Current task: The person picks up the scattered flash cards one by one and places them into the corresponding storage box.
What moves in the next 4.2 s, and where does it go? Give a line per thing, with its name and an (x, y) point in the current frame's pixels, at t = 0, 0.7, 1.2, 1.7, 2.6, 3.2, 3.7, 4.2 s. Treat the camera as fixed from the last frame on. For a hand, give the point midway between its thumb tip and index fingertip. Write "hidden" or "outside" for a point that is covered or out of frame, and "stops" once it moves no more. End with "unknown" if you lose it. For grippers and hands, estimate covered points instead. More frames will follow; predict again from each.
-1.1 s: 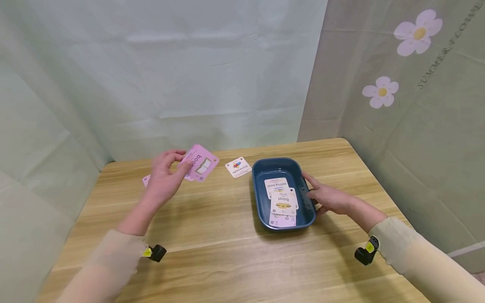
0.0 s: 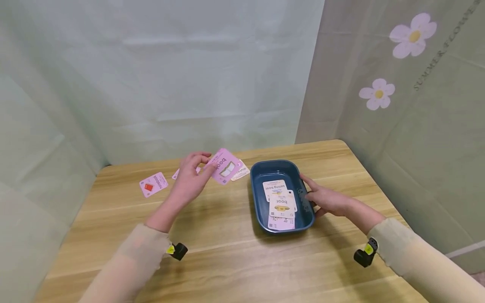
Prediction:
pink "book" flash card with open book picture: (224, 166) (247, 169) (260, 173) (269, 180) (273, 196) (274, 202) (273, 205) (273, 208)
left hand: (206, 168) (228, 170) (242, 170) (253, 177) (261, 190) (261, 194) (261, 197) (263, 183)

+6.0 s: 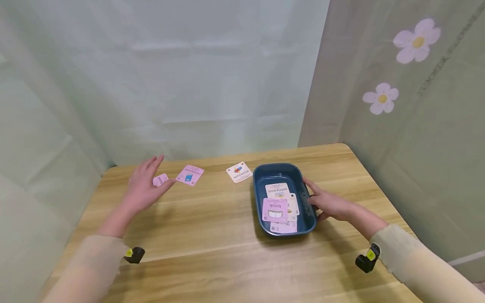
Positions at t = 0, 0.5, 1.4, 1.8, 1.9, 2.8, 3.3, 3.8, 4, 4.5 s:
left hand: (160, 169) (145, 174) (140, 182) (137, 186) stops

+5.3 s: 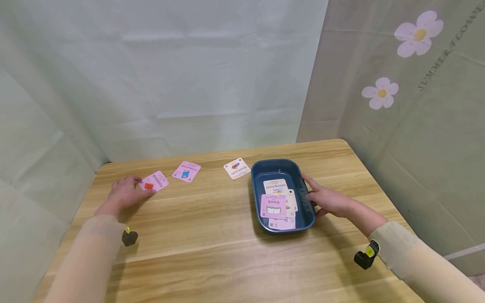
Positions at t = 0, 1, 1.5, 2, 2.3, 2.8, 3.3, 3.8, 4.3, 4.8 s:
pink "notebook" flash card with red notebook picture: (153, 183) (150, 182) (149, 182) (147, 183) (149, 185) (146, 184) (144, 181) (146, 177) (147, 173) (155, 169)
left hand: (137, 187) (133, 185) (128, 185) (126, 188) (125, 188) (123, 187) (122, 184) (123, 179) (124, 177) (133, 175)

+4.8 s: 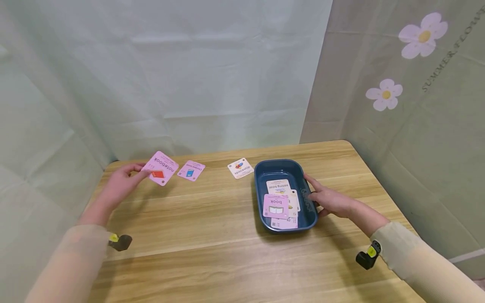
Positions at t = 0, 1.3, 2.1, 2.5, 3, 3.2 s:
pink "notebook" flash card with red notebook picture: (161, 167) (181, 164) (200, 167) (213, 170) (232, 176) (240, 178)
left hand: (139, 173) (159, 170) (178, 172) (190, 175) (210, 180) (217, 181)

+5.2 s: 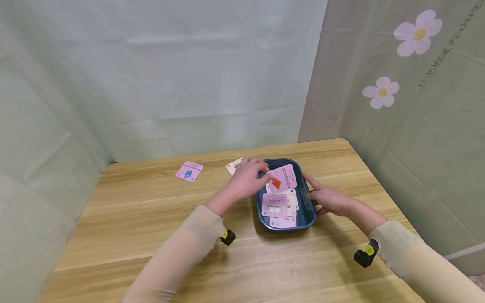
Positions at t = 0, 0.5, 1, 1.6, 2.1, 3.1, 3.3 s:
pink "notebook" flash card with red notebook picture: (280, 179) (283, 184) (283, 186) (281, 190) (280, 189) (280, 195) (280, 195)
left hand: (262, 176) (265, 180) (266, 177) (266, 183) (263, 181) (246, 162) (236, 158)

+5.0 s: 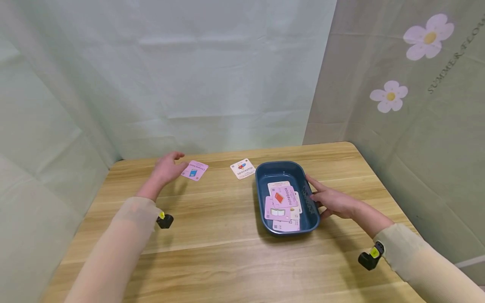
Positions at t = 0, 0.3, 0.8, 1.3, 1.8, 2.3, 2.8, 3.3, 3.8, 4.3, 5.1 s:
left hand: (177, 158) (175, 158) (174, 159) (174, 165) (178, 172) (180, 175) (181, 175) (181, 176) (181, 174) (181, 175) (175, 175)

